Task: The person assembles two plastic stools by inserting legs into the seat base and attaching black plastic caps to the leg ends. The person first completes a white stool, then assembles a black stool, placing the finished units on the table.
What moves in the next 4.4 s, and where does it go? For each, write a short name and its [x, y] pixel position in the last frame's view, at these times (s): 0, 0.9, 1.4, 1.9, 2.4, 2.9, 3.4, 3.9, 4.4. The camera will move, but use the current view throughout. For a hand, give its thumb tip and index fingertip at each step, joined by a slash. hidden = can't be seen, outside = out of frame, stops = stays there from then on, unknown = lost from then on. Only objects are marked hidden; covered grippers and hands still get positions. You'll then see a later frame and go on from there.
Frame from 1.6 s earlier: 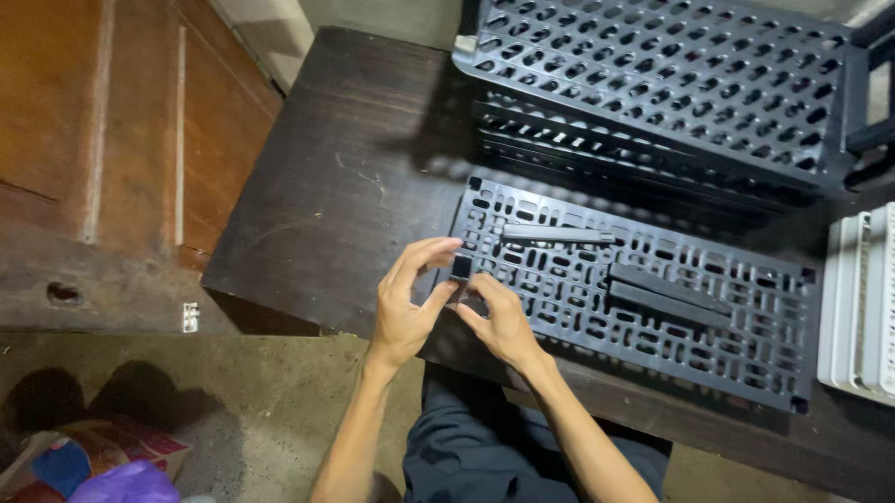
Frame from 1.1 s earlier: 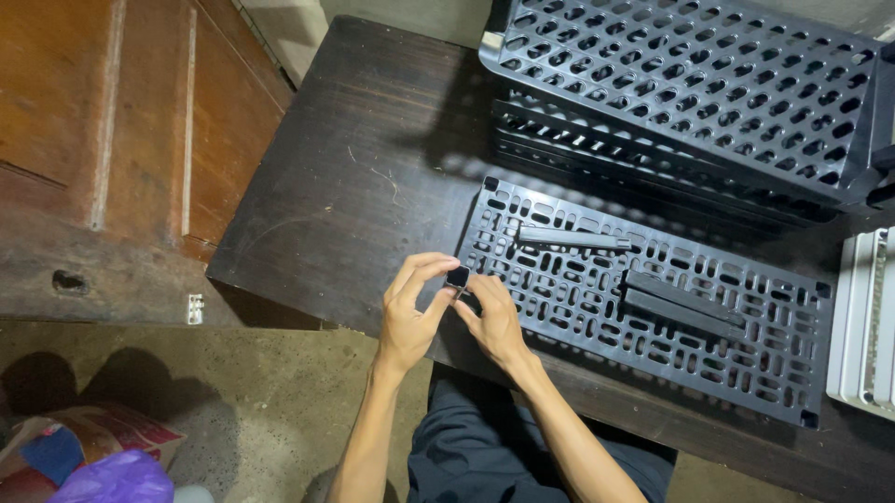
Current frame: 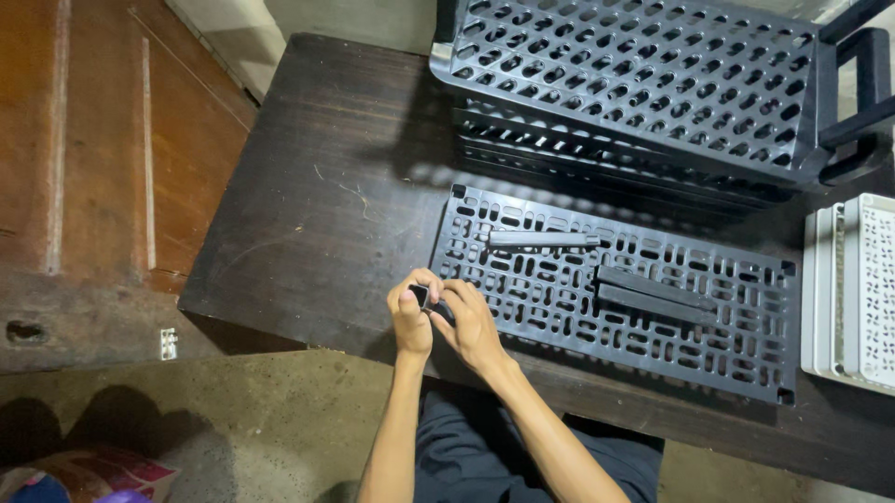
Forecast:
black square plastic leg: [543, 240] [543, 240] [543, 240] [543, 240] [541, 237] [535, 225] [475, 158] [465, 165] [460, 164]
left hand: [402, 293]/[431, 299] [411, 291]/[426, 286] [422, 289]/[426, 291] [428, 284]/[428, 289] [425, 282]/[426, 289] [428, 280]/[428, 286] [431, 278]/[430, 284] [431, 276]/[431, 281] [457, 177]/[438, 125]
right hand: [435, 319]/[437, 295] [435, 318]/[436, 295] [442, 317]/[437, 297] [444, 314]/[442, 298] [583, 260]/[567, 219] [579, 230]/[567, 210] [465, 184]/[468, 167] [455, 190]/[464, 179] [466, 194]/[463, 180]

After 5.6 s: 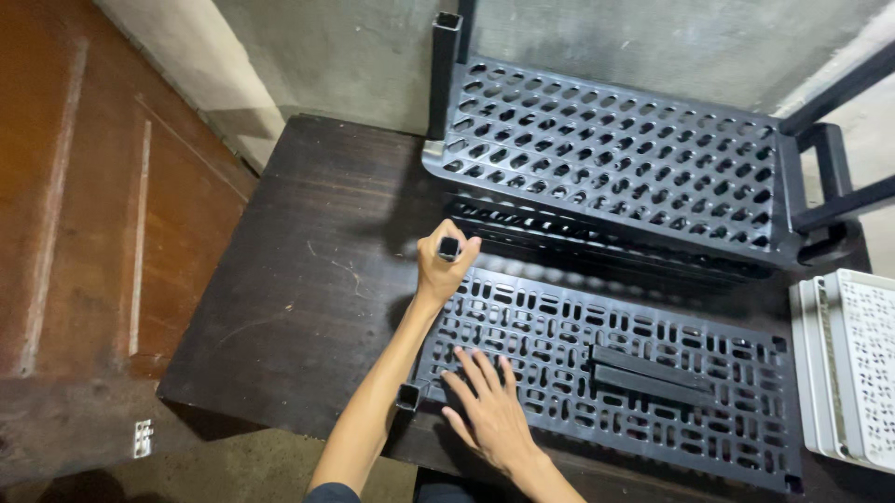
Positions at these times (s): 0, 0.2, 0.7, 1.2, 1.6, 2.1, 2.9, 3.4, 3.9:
black square plastic leg: [652, 387] [652, 387] [652, 387] [652, 387] [652, 387] [652, 387] [720, 450] outside outside
left hand: [477, 238]/[461, 251] [474, 240]/[459, 254] [470, 238]/[455, 252] [474, 256]/[464, 255] [462, 320]/[456, 277] [574, 492]/[577, 478] [719, 483]/[717, 436] outside/[810, 492] outside/[888, 501]
right hand: [447, 407]/[450, 370] [448, 410]/[440, 372] [456, 416]/[439, 379] [450, 421]/[438, 385] [464, 422]/[458, 392] [708, 425]/[709, 398] [720, 476]/[745, 451] outside/[846, 498] outside/[826, 502]

